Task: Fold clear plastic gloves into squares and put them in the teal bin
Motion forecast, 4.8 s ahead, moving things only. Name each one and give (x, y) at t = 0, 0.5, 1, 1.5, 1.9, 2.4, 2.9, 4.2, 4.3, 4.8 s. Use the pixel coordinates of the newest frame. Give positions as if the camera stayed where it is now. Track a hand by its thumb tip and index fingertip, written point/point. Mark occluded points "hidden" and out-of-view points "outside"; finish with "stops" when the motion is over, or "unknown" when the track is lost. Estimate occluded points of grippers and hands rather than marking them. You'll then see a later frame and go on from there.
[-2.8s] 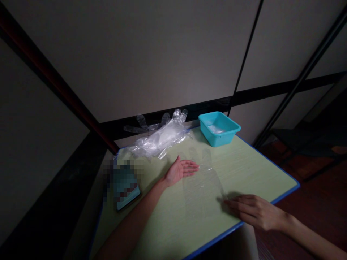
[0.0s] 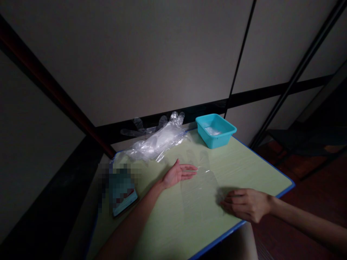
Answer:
clear plastic glove: (200, 191) (200, 190) (200, 189) (199, 188) (200, 189) (201, 180) (199, 177) (196, 172) (195, 172) (197, 169)
left hand: (179, 157)/(195, 168) (179, 157)/(194, 168) (179, 158)/(194, 167) (179, 158)/(194, 168) (179, 157)/(194, 168) (179, 157)/(194, 168) (180, 157)/(194, 167) (181, 160)/(188, 167) (183, 163)/(186, 166) (195, 173)/(189, 160)
right hand: (236, 213)/(225, 213) (232, 206)/(228, 208) (229, 203)/(220, 200) (221, 191)/(210, 189) (219, 187)/(208, 184) (210, 168)/(211, 175) (208, 169)/(203, 168) (196, 154)/(200, 159) stops

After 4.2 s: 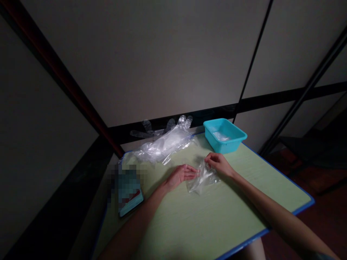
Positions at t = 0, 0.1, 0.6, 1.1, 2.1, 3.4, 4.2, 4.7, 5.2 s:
clear plastic glove: (203, 178) (202, 178) (205, 175) (205, 174) (201, 169) (200, 166) (201, 165) (201, 166) (204, 166)
left hand: (188, 165)/(195, 172) (190, 168)/(193, 171) (202, 179)/(196, 165) (199, 188)/(197, 187) (187, 161)/(187, 154) (187, 158)/(182, 148) (188, 157)/(185, 147) (189, 157)/(186, 149) (192, 171)/(193, 161)
right hand: (204, 159)/(207, 164) (204, 158)/(208, 164) (205, 158)/(208, 163) (206, 159)/(209, 164) (209, 157)/(211, 162) (212, 159)/(211, 153) (215, 158)/(212, 152) (214, 160)/(212, 153) (220, 166)/(219, 161)

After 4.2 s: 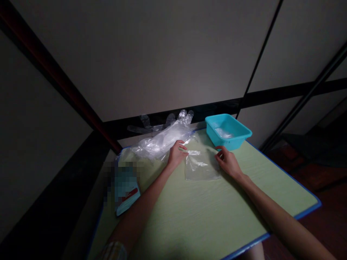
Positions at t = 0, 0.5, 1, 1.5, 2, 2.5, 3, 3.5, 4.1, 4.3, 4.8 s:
left hand: (188, 154)/(185, 144) (189, 154)/(185, 145) (192, 169)/(194, 159) (199, 187)/(199, 168) (200, 189)/(200, 169) (201, 197)/(200, 174) (196, 197)/(196, 175) (199, 170)/(196, 157) (199, 170)/(194, 156) stops
right hand: (216, 156)/(214, 149) (215, 157)/(213, 150) (222, 165)/(221, 160) (219, 167)/(218, 157) (223, 165)/(223, 155) (215, 202)/(210, 175) (223, 202)/(216, 176) (203, 171)/(203, 157) (202, 169)/(207, 155) stops

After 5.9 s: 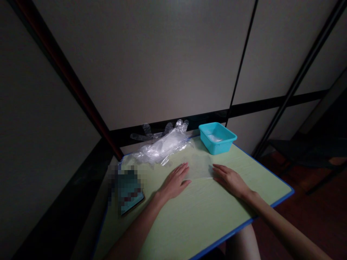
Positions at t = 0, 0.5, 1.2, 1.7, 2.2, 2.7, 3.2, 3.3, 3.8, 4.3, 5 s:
clear plastic glove: (200, 166) (198, 165) (198, 165) (198, 163) (199, 163) (200, 163) (203, 173) (205, 176) (206, 186) (198, 179) (198, 181)
left hand: (189, 182)/(190, 169) (188, 182)/(191, 175) (188, 182)/(191, 175) (189, 180)/(191, 174) (185, 174)/(190, 173) (186, 172)/(190, 173) (188, 168)/(186, 174) (189, 167)/(187, 173) (190, 172)/(188, 177) (187, 167)/(186, 163) (184, 165)/(184, 166)
right hand: (215, 178)/(212, 171) (211, 179)/(211, 181) (214, 175)/(210, 175) (213, 172)/(209, 171) (213, 171)/(209, 171) (216, 168)/(213, 169) (220, 164)/(217, 167) (222, 165)/(219, 167) (216, 170)/(217, 174) (208, 164)/(211, 169) (208, 163)/(209, 166)

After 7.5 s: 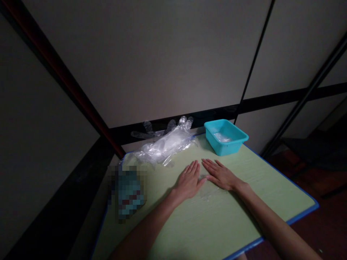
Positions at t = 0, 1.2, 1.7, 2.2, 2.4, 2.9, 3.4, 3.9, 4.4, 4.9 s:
clear plastic glove: (204, 182) (203, 178) (202, 176) (198, 175) (198, 179) (195, 187) (195, 186) (201, 179) (196, 176) (193, 177)
left hand: (205, 179)/(200, 165) (186, 166)/(188, 160) (188, 164)/(189, 157) (178, 157)/(182, 156) (177, 157)/(181, 158) (177, 156)/(181, 159) (178, 157)/(181, 160) (203, 177)/(200, 162) (188, 180)/(184, 165) unknown
right hand: (206, 178)/(201, 163) (217, 165)/(211, 164) (215, 167)/(210, 163) (214, 173)/(210, 165) (216, 182)/(213, 170) (218, 205)/(211, 184) (211, 207)/(202, 170) (210, 195)/(202, 163) (209, 187)/(202, 161) (196, 179)/(198, 161)

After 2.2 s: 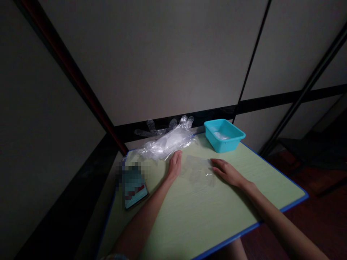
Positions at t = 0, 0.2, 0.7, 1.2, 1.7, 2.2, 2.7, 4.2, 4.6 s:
clear plastic glove: (198, 170) (198, 174) (195, 180) (195, 180) (201, 174) (196, 171) (194, 173) (197, 173) (192, 171)
left hand: (179, 154)/(183, 153) (178, 153)/(182, 155) (179, 153)/(182, 156) (179, 154)/(182, 156) (203, 172)/(200, 159) (189, 175)/(185, 161) unknown
right hand: (214, 168)/(209, 161) (216, 177)/(212, 165) (217, 196)/(210, 178) (211, 199)/(202, 166) (210, 188)/(202, 160) (208, 181)/(202, 158) (196, 174)/(198, 158) (198, 175)/(198, 161) (198, 175)/(198, 161)

